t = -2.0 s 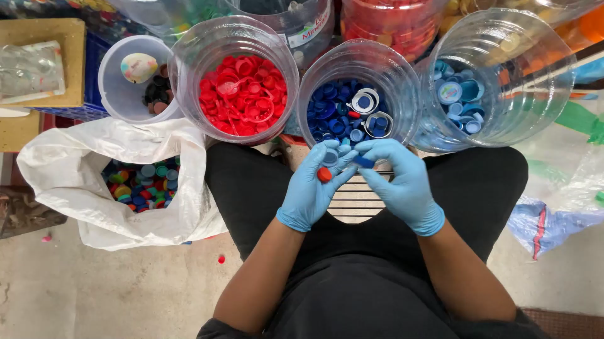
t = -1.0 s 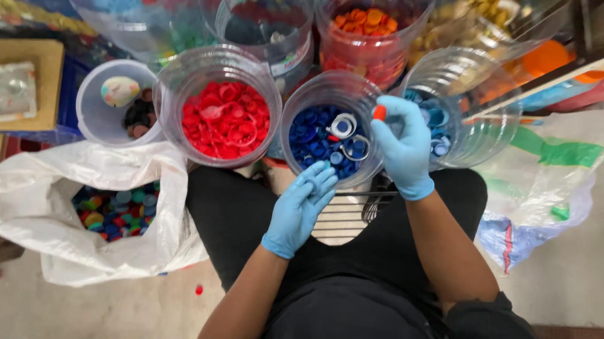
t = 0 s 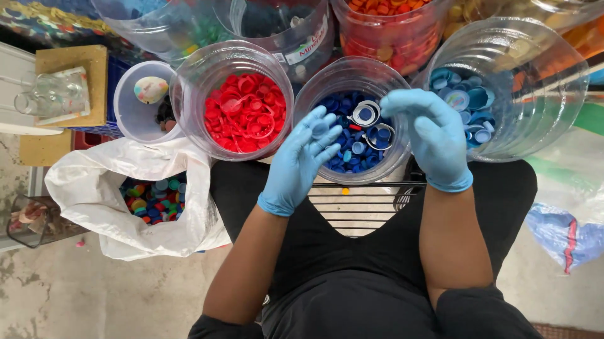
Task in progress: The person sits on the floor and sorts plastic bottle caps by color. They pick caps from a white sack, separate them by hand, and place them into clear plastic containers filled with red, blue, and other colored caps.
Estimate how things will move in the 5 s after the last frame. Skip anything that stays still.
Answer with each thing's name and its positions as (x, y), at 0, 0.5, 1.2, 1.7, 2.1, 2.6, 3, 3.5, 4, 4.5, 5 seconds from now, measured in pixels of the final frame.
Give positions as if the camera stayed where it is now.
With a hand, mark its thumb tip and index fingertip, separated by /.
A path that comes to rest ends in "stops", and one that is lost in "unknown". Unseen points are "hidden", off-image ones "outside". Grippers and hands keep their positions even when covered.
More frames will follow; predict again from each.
small red bottle cap: (355, 127) (355, 127) (355, 127) hidden hidden hidden hidden hidden hidden hidden (351, 140)
teal bottle cap: (358, 148) (358, 148) (358, 148) (358, 148) (358, 148) (358, 148) (358, 148) (358, 148) (363, 147) (368, 145) (374, 144)
pale blue bottle cap: hidden hidden hidden hidden (353, 151) (349, 153) (345, 154) (342, 164) hidden hidden hidden
left hand: (311, 130)/(322, 109) (452, 93)/(452, 73) (344, 129)/(349, 129) (356, 128)/(344, 128) (357, 152)/(366, 128) (344, 149)/(351, 141) (347, 149)/(350, 147) (340, 161)/(345, 151) (359, 173)/(339, 169) (332, 159)/(330, 165) (369, 145)/(368, 149)
right hand: (416, 120)/(391, 99) (488, 271)/(426, 270) outside outside outside outside/(603, 177) outside/(603, 184) outside outside outside (538, 139)/(494, 124)

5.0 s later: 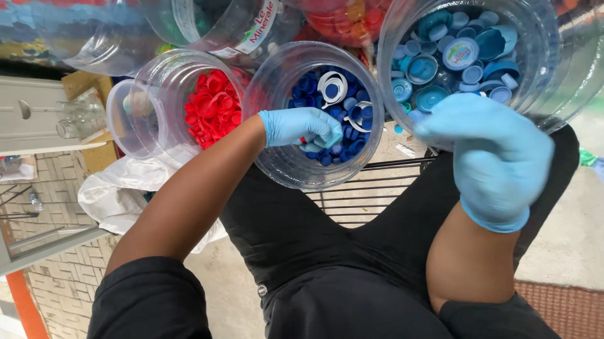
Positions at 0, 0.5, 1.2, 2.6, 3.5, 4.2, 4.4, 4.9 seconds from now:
small red bottle cap: (303, 140) (322, 151) hidden hidden hidden hidden hidden hidden
teal bottle cap: (333, 138) (384, 119) hidden hidden hidden hidden hidden hidden
handful of mixed bottle caps: hidden hidden hidden hidden hidden hidden (164, 199) (147, 208)
red bottle cap: hidden hidden hidden hidden hidden hidden (151, 188) (134, 204)
left hand: (326, 142)/(326, 145) (327, 135)/(347, 124) (437, 90)/(426, 91) (168, 134)/(143, 109) (211, 173)/(184, 173) (183, 178)/(187, 179) (161, 192)/(158, 186) (145, 198)/(138, 205)
right hand: (471, 154)/(432, 124) (376, 123)/(377, 90) outside (443, 109)/(426, 95) (307, 210)/(308, 198) (330, 181)/(324, 178) (330, 183)/(323, 181) (322, 199)/(314, 195)

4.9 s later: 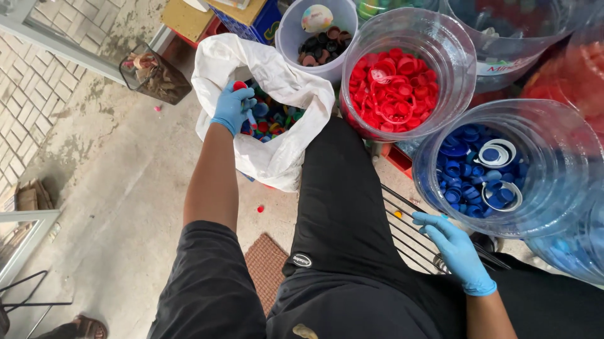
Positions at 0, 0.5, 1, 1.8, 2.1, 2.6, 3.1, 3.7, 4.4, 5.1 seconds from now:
handful of mixed bottle caps: (245, 100) (264, 111) (408, 176) (468, 170) (473, 169) (461, 177) stops
red bottle cap: (240, 87) (260, 101) (410, 180) (475, 170) (479, 170) (469, 178) (473, 181) (472, 184) stops
dark blue bottle cap: hidden hidden hidden (521, 170) (545, 171) hidden hidden hidden hidden hidden
lime green bottle cap: hidden hidden hidden (504, 167) (513, 167) (503, 179) outside outside hidden hidden
light blue printed bottle cap: hidden hidden hidden (499, 160) (507, 160) (562, 176) outside outside outside outside
left hand: (253, 90)/(242, 90) (278, 119)/(263, 108) (413, 208)/(417, 195) (496, 200)/(488, 182) (499, 200)/(492, 183) (483, 206)/(479, 192) (484, 209)/(479, 199) (482, 215)/(473, 200) (473, 209)/(469, 197) (478, 211)/(470, 198)
right hand: (427, 226)/(413, 215) (394, 248)/(377, 235) (422, 189)/(443, 149) (511, 178)/(544, 152) (541, 177)/(562, 154) (485, 187)/(522, 154) (598, 197)/outside outside outside outside

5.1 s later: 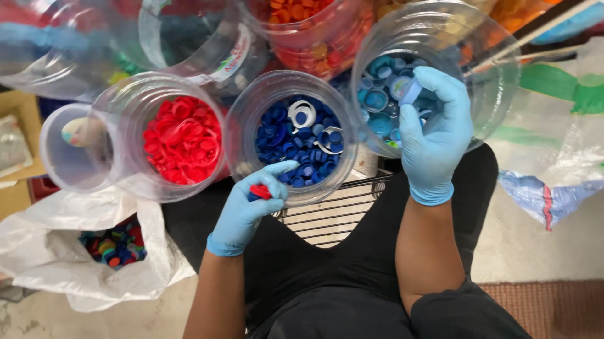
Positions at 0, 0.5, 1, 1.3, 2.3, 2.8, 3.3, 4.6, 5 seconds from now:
handful of mixed bottle caps: (256, 195) (184, 239) (175, 244) (218, 211) (245, 212) (258, 207) (259, 211) (242, 224) (244, 230)
red bottle cap: (261, 191) (187, 234) (178, 239) (212, 211) (241, 199) (255, 193) (257, 193) hidden hidden
gold bottle cap: hidden hidden hidden hidden hidden (258, 205) (260, 208) (243, 220) (247, 225)
turquoise bottle cap: hidden hidden hidden hidden hidden (259, 215) (258, 218) (240, 231) (242, 235)
left hand: (286, 205)/(275, 200) (212, 243)/(203, 242) (203, 245)/(194, 240) (243, 216)/(238, 205) (223, 182)/(246, 197) (234, 177)/(271, 181) (256, 196)/(268, 181) (234, 207)/(253, 189) (237, 215)/(257, 181)
right hand: (402, 101)/(423, 77) (103, 105)/(64, 96) unknown

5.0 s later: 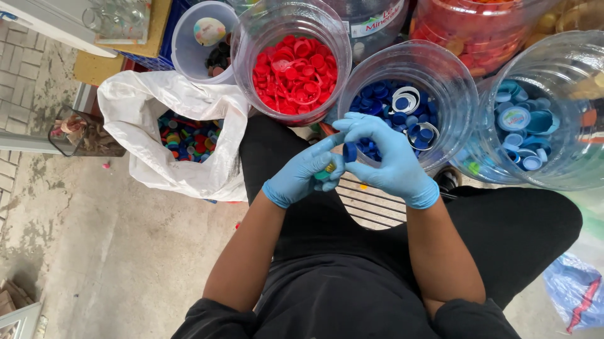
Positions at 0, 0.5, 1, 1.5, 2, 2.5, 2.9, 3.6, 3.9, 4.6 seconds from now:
gold bottle cap: (329, 168) (330, 159) (332, 167) (360, 154) (549, 114) outside outside outside outside outside
turquoise bottle cap: (321, 174) (326, 169) (325, 163) (324, 157) (341, 170) (337, 174) stops
left hand: (332, 153)/(353, 136) (330, 153)/(348, 130) (355, 183)/(354, 119) (337, 166)/(340, 124) (348, 174)/(361, 144) (343, 180)/(359, 158) (345, 179)/(360, 158) (345, 175)/(358, 162) (345, 176)/(360, 163) (338, 177)/(355, 163)
right hand: (341, 167)/(346, 138) (351, 157)/(351, 121) (331, 182)/(321, 156) (351, 170)/(353, 137) (533, 112)/(549, 102) outside outside outside outside outside

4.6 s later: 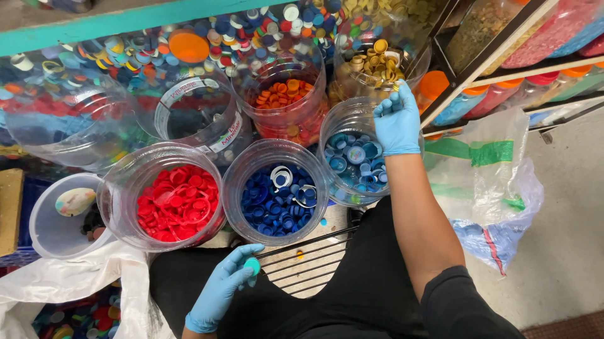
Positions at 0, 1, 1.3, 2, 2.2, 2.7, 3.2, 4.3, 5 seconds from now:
gold bottle cap: (396, 87) (362, 117) (363, 123) (299, 186) (285, 194) (231, 186) (175, 178) (310, 178) (306, 213)
turquoise bottle cap: (252, 266) (249, 275) (250, 274) (254, 273) (249, 267) (197, 288) outside hidden hidden
left hand: (255, 268)/(264, 247) (253, 276)/(262, 254) (254, 275)/(263, 253) (259, 274)/(266, 252) (252, 271)/(260, 251) (197, 290)/(201, 269) outside (62, 120)/(71, 115) (284, 154)/(283, 136)
right hand: (402, 85)/(401, 84) (370, 123)/(362, 98) (372, 124)/(354, 118) (301, 188)/(291, 176) (287, 203)/(275, 181) (266, 149)/(250, 130) (186, 189)/(169, 187) (313, 179)/(305, 168) (315, 209)/(299, 202)

